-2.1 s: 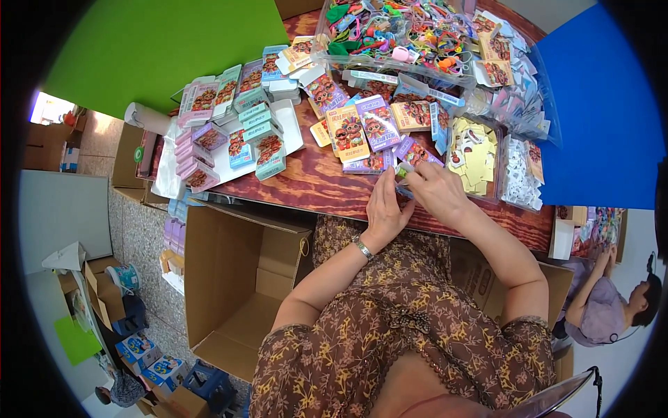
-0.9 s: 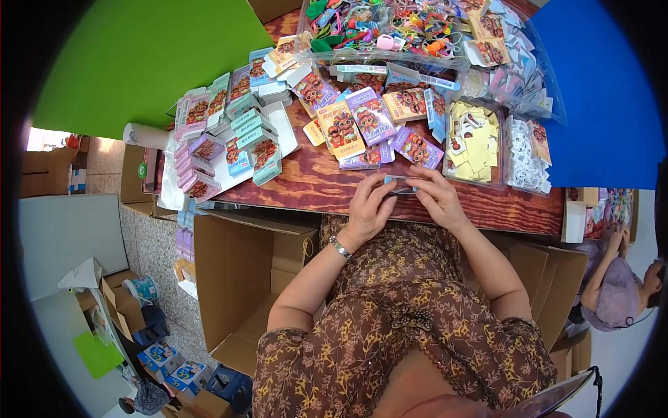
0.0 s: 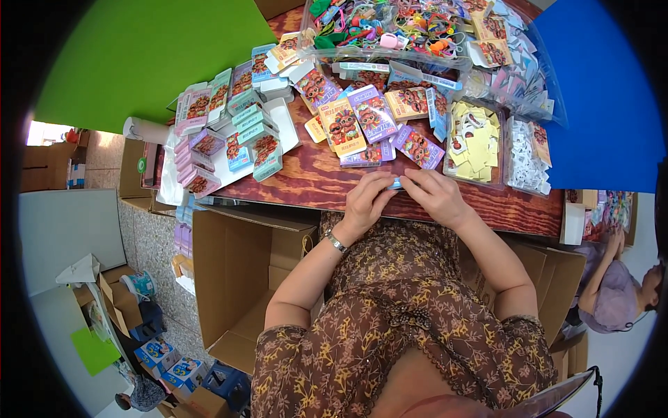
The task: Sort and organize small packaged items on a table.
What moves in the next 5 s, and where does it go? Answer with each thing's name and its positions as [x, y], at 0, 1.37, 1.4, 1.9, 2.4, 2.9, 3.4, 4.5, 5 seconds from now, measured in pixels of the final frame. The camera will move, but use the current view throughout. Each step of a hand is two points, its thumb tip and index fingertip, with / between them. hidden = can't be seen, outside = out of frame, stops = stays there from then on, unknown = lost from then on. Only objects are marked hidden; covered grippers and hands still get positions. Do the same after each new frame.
blue printed small box: [397, 185] [266, 90] [263, 92] [256, 101] [258, 98] [247, 104] stops
blue printed small box: [238, 152] [238, 152] [238, 152] [238, 152] [243, 147] [256, 148] hidden [222, 140] [230, 137]
mint green small box: [266, 157] [268, 150] [266, 150] [263, 141] [261, 153] stops
left hand: [393, 192]/[391, 179] [270, 169]/[259, 139] [269, 167]/[259, 135] [265, 150]/[263, 123] [253, 164]/[239, 151] [258, 160]/[244, 140] [238, 154]/[233, 137] [213, 165]/[211, 159] [235, 153]/[218, 141]
right hand: [416, 191]/[404, 179] [293, 99]/[276, 86] [289, 95]/[272, 84] [275, 92]/[260, 89] [280, 91]/[265, 84] [216, 141]/[208, 134] [214, 133]/[206, 127] [226, 133]/[219, 127] [244, 89]/[230, 86]

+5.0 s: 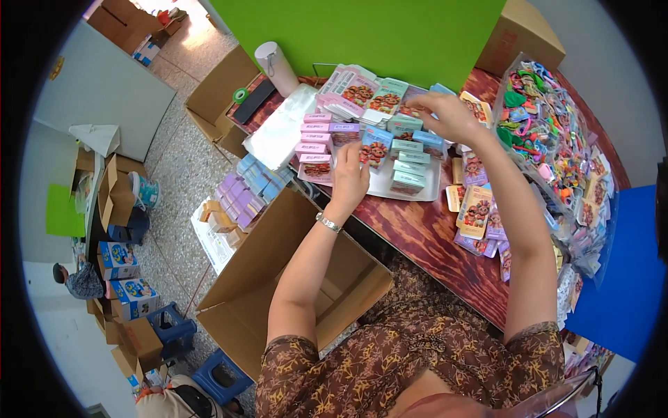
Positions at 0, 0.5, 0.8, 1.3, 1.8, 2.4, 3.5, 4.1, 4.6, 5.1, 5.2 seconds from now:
blue printed small box: [428, 143] [433, 116] [375, 144] [370, 148] [364, 151] [365, 143] [384, 147] stops
blue printed small box: [374, 147] [375, 146] [367, 148] [354, 152] [356, 144] [361, 128] [378, 133] stops
orange printed small box: [475, 211] [475, 211] [475, 211] [475, 211] [475, 211] [475, 211] [469, 229] [478, 272] stops
left hand: [365, 163]/[359, 142] [382, 167]/[361, 148] [380, 169]/[355, 150] [358, 171]/[351, 148] [365, 161]/[347, 140] [362, 159]/[345, 137] [456, 251]/[457, 209] [470, 280]/[475, 250] [471, 283]/[475, 254] [474, 283]/[482, 254] [473, 284]/[481, 255]
right hand: [422, 120]/[409, 105] [444, 122]/[435, 97] [390, 139]/[382, 122] [385, 149]/[374, 133] [368, 143]/[352, 120] [504, 186]/[506, 162] [475, 236]/[471, 217] [483, 273]/[486, 254] [480, 289]/[485, 278] [532, 273]/[535, 264] [530, 269]/[533, 260]

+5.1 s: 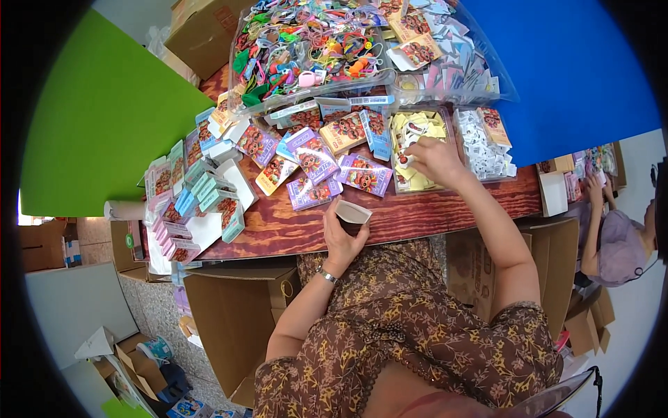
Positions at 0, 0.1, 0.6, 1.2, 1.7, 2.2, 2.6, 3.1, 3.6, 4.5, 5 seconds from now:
orange printed small box: [352, 219] [352, 220] [351, 224] [358, 214] [362, 201] [359, 205] [363, 205] stops
folded paper leaflet: hidden hidden hidden [439, 57] [379, 192] [362, 200] hidden hidden hidden hidden hidden
right hand: [415, 161]/[410, 152] [409, 160]/[403, 151] [445, 77]/[444, 70] [453, 60]/[451, 54] [394, 188]/[382, 180] [370, 221]/[352, 211] [456, 158]/[457, 153] [428, 164]/[433, 161] [466, 135]/[472, 130] [486, 153]/[490, 148] [478, 154]/[479, 145]

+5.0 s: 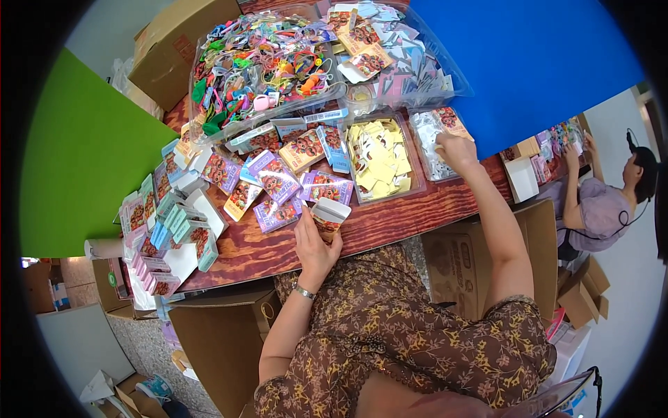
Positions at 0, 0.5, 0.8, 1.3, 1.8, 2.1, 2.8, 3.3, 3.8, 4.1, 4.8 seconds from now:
orange printed small box: [329, 218] [332, 217] [331, 216] [338, 212] [329, 219] [324, 217] [322, 224] [326, 228] [316, 220] stops
yellow-backed sticker: hidden [449, 149] [442, 144] [394, 162] [322, 213] hidden hidden hidden hidden hidden hidden
small trinket in clear bag: hidden hidden hidden hidden hidden hidden [294, 34] [275, 27] [301, 210] [308, 215] hidden
left hand: [334, 232]/[303, 205] [335, 233]/[304, 206] [335, 232]/[304, 206] [339, 228]/[311, 202] [332, 232]/[308, 207] [326, 233]/[298, 210] [328, 234]/[292, 214] [331, 239]/[297, 220] [327, 225]/[292, 208] [328, 229]/[293, 212] [329, 229]/[291, 214]
right hand: [438, 150]/[439, 141] [448, 139]/[451, 138] [448, 139]/[449, 140] [404, 154]/[405, 158] [333, 211]/[337, 208] [324, 205]/[328, 200] [292, 48]/[292, 34] [277, 27]/[285, 28] [318, 216]/[311, 210] [320, 214]/[306, 210] [332, 230]/[325, 220]

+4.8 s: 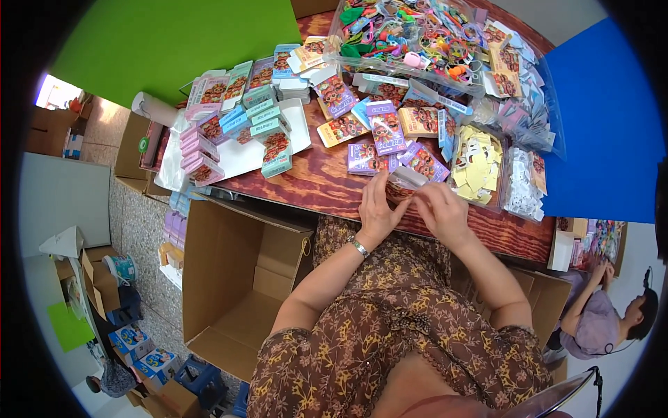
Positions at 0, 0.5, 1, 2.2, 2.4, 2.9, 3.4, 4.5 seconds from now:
orange printed small box: [403, 187] [407, 193] [397, 201] [399, 201] [401, 201] [390, 197] [229, 166] [283, 95]
mint green small box: [277, 154] [277, 154] [277, 154] [277, 154] [277, 154] [277, 154] [277, 154] [275, 139]
left hand: [405, 201]/[384, 169] [397, 213]/[398, 194] [384, 212]/[385, 200] [385, 211]/[388, 197] [385, 210]/[389, 198] [387, 205]/[386, 191] [221, 172]/[212, 158] [274, 142]/[275, 115]
right hand: [415, 203]/[416, 190] [418, 196]/[418, 186] [413, 211]/[408, 199] [411, 217]/[397, 203] [412, 219]/[397, 205] [403, 206]/[394, 197] [366, 202]/[356, 192] [289, 101]/[285, 80]

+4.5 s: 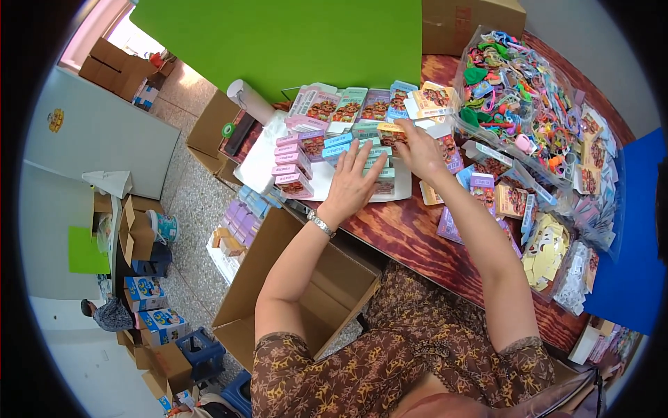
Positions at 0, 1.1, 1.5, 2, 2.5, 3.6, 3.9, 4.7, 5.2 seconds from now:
mint green small box: [383, 185] [349, 188] stops
row of pink boxes: [291, 165] [291, 165] [290, 159] [288, 159] [268, 168] [268, 159] stops
left hand: [374, 181]/[384, 156] [352, 197]/[342, 177] [317, 181]/[270, 155] [308, 177]/[276, 161] [312, 155]/[298, 132] [334, 154]/[338, 130] [335, 156]/[338, 134] [332, 161]/[335, 132] [331, 157]/[333, 132]
right hand: [398, 144]/[399, 122] [339, 163]/[334, 139] [325, 170]/[305, 137] [308, 163]/[282, 143] [346, 165]/[333, 133] [379, 139]/[368, 115] [377, 151]/[374, 128] [384, 185]/[360, 135] [379, 180]/[365, 131]

